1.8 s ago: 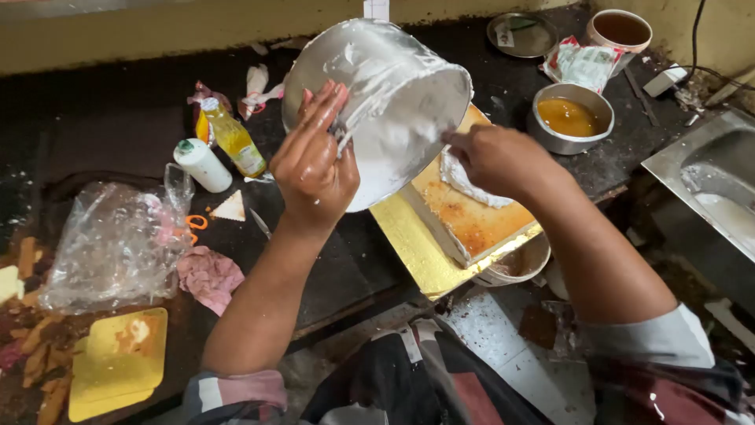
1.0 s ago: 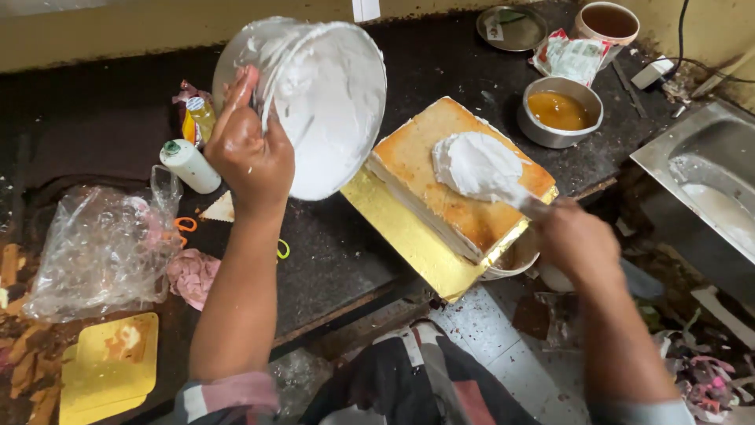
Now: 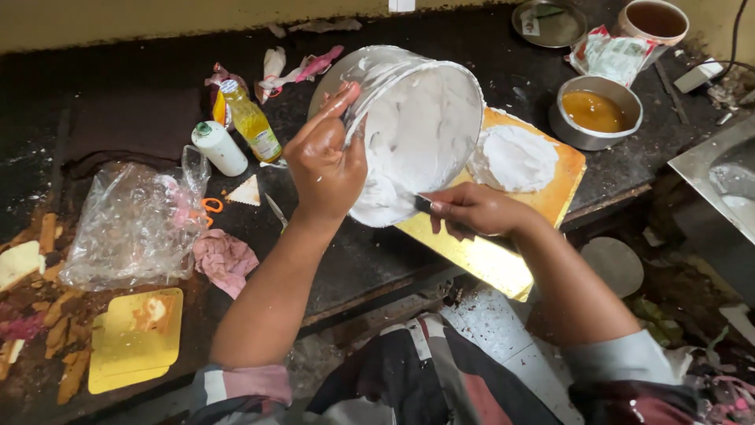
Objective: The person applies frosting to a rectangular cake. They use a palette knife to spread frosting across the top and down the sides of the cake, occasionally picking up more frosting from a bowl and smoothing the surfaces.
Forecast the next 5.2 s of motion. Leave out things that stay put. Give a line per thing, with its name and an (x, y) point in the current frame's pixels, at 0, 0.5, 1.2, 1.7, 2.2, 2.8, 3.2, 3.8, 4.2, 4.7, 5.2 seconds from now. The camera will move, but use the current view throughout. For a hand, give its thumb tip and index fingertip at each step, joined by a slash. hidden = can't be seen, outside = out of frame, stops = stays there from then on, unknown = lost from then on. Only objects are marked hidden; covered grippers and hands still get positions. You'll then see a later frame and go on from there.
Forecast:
metal bowl of white frosting: (399, 132) (371, 65) (342, 99) stops
palette knife with black handle: (425, 204) (520, 202) (555, 177) (532, 201) (514, 201) (575, 166) (557, 199) (541, 206) (552, 208) (553, 187) (540, 188)
rectangular cake on gold board: (507, 189) (507, 189) (507, 189) (478, 169) (475, 156) (484, 147) (479, 159) (475, 150) (463, 155) (467, 145) (459, 152)
left hand: (357, 124)/(336, 152) (306, 49)/(300, 82) (304, 126)/(305, 143) (393, 216)/(399, 213) (431, 237)/(434, 235) (390, 236)/(401, 236) (451, 265)/(454, 260) (478, 249)/(482, 253) (482, 258)/(485, 260) (378, 237)/(385, 238) (403, 248)/(409, 248)
right hand: (435, 207)/(416, 199) (525, 232)/(519, 213) (559, 197)/(561, 176) (547, 207)/(538, 195) (536, 213)/(519, 191) (581, 191)/(577, 185) (563, 216)/(563, 204) (546, 216)/(535, 202) (569, 228)/(546, 209) (557, 206)/(555, 193) (544, 211)/(541, 194)

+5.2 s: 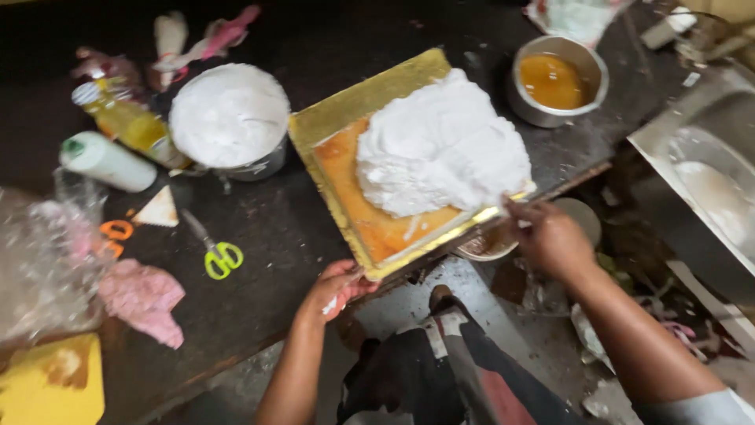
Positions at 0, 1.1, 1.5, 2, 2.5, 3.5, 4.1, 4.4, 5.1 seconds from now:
palette knife with black handle: (507, 198) (508, 187) (476, 229) (543, 187) (517, 236) (575, 205) (546, 171) (516, 178) (482, 245)
rectangular cake on gold board: (413, 163) (405, 165) (402, 168) (408, 171) (433, 178) (436, 177) (446, 168) stops
left hand: (358, 264)/(364, 261) (357, 258)/(366, 255) (373, 265)/(383, 264) (360, 269)/(374, 260) (359, 285)/(366, 279) (316, 253)/(334, 246) (392, 261)/(399, 256) (415, 265)/(419, 259) (463, 266)/(460, 268)
right hand: (512, 226)/(508, 204) (519, 209)/(518, 190) (486, 236)/(479, 221) (553, 221)/(551, 193) (539, 264)/(534, 245) (580, 236)/(585, 214) (551, 198)/(552, 178) (526, 206)/(522, 184) (498, 265)/(483, 236)

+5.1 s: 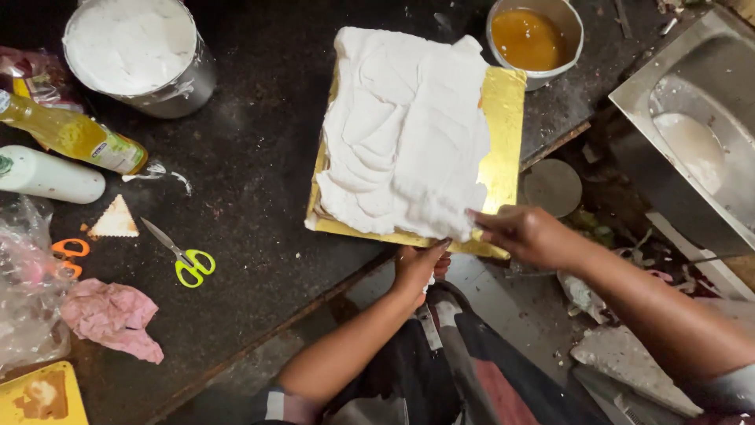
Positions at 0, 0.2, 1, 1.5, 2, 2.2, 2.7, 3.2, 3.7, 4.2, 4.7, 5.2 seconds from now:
palette knife with black handle: (462, 221) (518, 139) (451, 217) (499, 135) (488, 174) (442, 195) (464, 175) (501, 186) (448, 217) (526, 183) (463, 173) (507, 133)
rectangular cake on gold board: (413, 138) (407, 134) (402, 128) (379, 124) (376, 131) (380, 137) (377, 145) (380, 141) (394, 150) (404, 144) (410, 139) (408, 132)
left hand: (448, 240)/(444, 242) (424, 265)/(425, 250) (409, 243)/(414, 246) (438, 242)/(441, 242) (301, 241)/(316, 239) (343, 256)/(350, 248) (388, 261)/(393, 266) (402, 277)/(405, 263) (330, 268)/(337, 265) (337, 245)/(349, 234) (346, 235)/(353, 231) (403, 251)/(406, 249)
right hand: (480, 240)/(462, 211) (526, 170)/(529, 146) (465, 236)/(459, 209) (505, 177)/(507, 155) (497, 197)/(488, 186) (468, 213)/(456, 189) (471, 211)/(465, 202) (514, 215)/(512, 193) (466, 230)/(460, 208) (541, 215)/(538, 195) (472, 190)/(465, 178) (514, 165)/(519, 149)

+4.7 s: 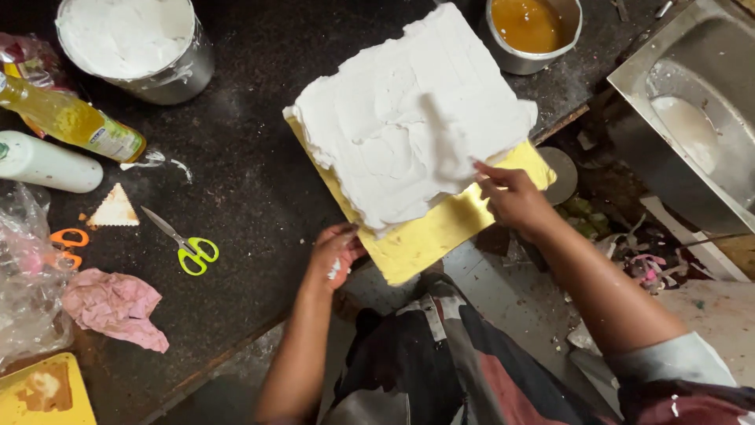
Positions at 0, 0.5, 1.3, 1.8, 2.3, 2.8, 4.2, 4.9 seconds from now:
palette knife with black handle: (470, 168) (514, 127) (417, 216) (507, 187) (423, 192) (510, 178) (483, 168) (445, 201)
rectangular cake on gold board: (416, 135) (414, 128) (405, 121) (390, 120) (390, 127) (392, 137) (410, 139) (421, 132)
left hand: (352, 230)/(360, 226) (409, 246)/(412, 245) (387, 248)/(397, 241) (346, 222)/(357, 217) (351, 247)/(360, 241) (396, 260)/(404, 251) (345, 244)/(352, 239) (408, 248)/(418, 250)
right hand: (479, 185)/(471, 173) (520, 158)/(526, 143) (428, 230)/(421, 203) (521, 215)/(522, 194) (436, 215)/(429, 200) (523, 204)/(523, 182) (493, 195)/(493, 181) (473, 234)/(456, 197)

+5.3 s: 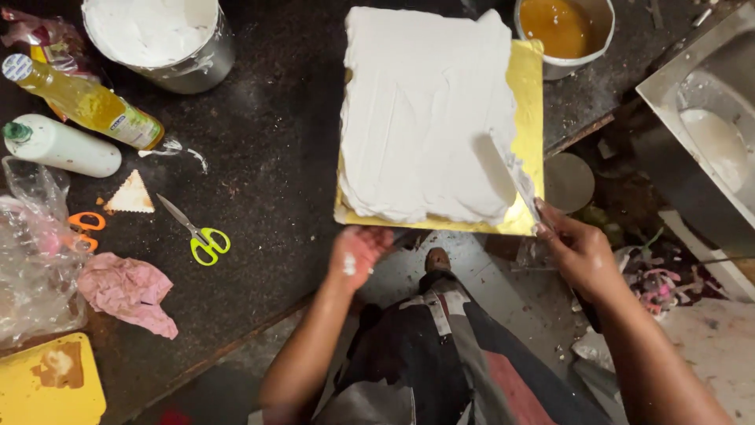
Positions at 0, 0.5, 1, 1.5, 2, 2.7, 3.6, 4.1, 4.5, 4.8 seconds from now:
metal bowl of white frosting: (158, 37) (158, 37) outside (207, 179) (243, 213) (222, 228) (216, 201) (204, 201) stops
palette knife with black handle: (528, 196) (372, 224) (357, 192) (269, 199) (321, 224) (347, 241) (360, 159) (299, 75) (325, 100) (328, 117)
rectangular cake on gold board: (434, 120) (408, 96) (408, 96) (408, 96) (408, 96) (408, 96) (408, 96) (397, 107) (385, 104) (374, 109)
left hand: (360, 223)/(376, 222) (324, 224)/(347, 215) (151, 43)/(159, 56) (205, 223)/(211, 222) (223, 249)/(226, 247) (182, 259)/(175, 246) (181, 245)/(168, 253) (395, 202)/(397, 191) (395, 201)/(393, 187) (394, 202)/(391, 187)
right hand: (541, 229)/(544, 206) (406, 238)/(382, 219) (368, 226)/(364, 189) (292, 224)/(273, 193) (326, 228)/(328, 239) (389, 274)/(386, 264) (415, 177)/(409, 179) (322, 63)/(332, 61) (330, 71)/(336, 62) (342, 90)/(348, 85)

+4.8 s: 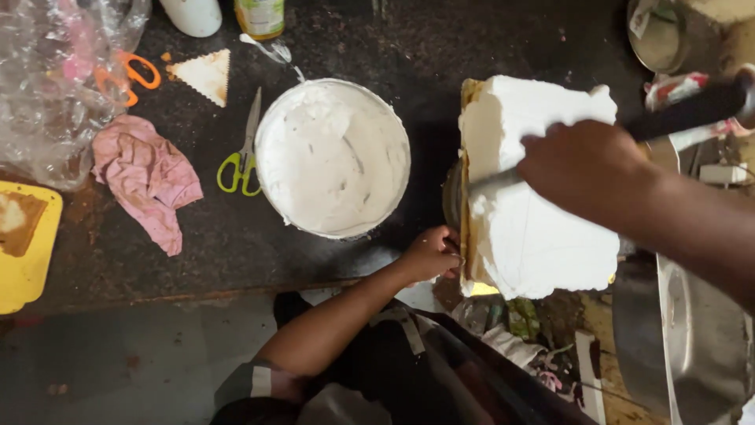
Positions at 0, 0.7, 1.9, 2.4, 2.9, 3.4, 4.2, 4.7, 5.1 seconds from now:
palette knife with black handle: (513, 177) (506, 180) (487, 252) (485, 217) (475, 215) (485, 194) (496, 83) (504, 47) (497, 133)
rectangular cake on gold board: (537, 191) (553, 235) (553, 235) (529, 199) (504, 169) (517, 167) (507, 144) (506, 132) (507, 134)
left hand: (459, 261)/(460, 244) (316, 207)/(260, 173) (413, 253)/(411, 224) (436, 272)/(433, 245) (436, 274)/(439, 247) (438, 269)/(439, 248) (430, 269)/(436, 253) (430, 266)/(437, 247) (432, 263)/(437, 246)
right hand: (558, 172)/(559, 168) (543, 201)/(550, 194) (494, 300)/(495, 291) (524, 248)/(531, 251) (521, 249)/(524, 247) (522, 217)/(524, 213) (537, 94)/(545, 98) (547, 55)/(548, 58) (534, 133)/(531, 137)

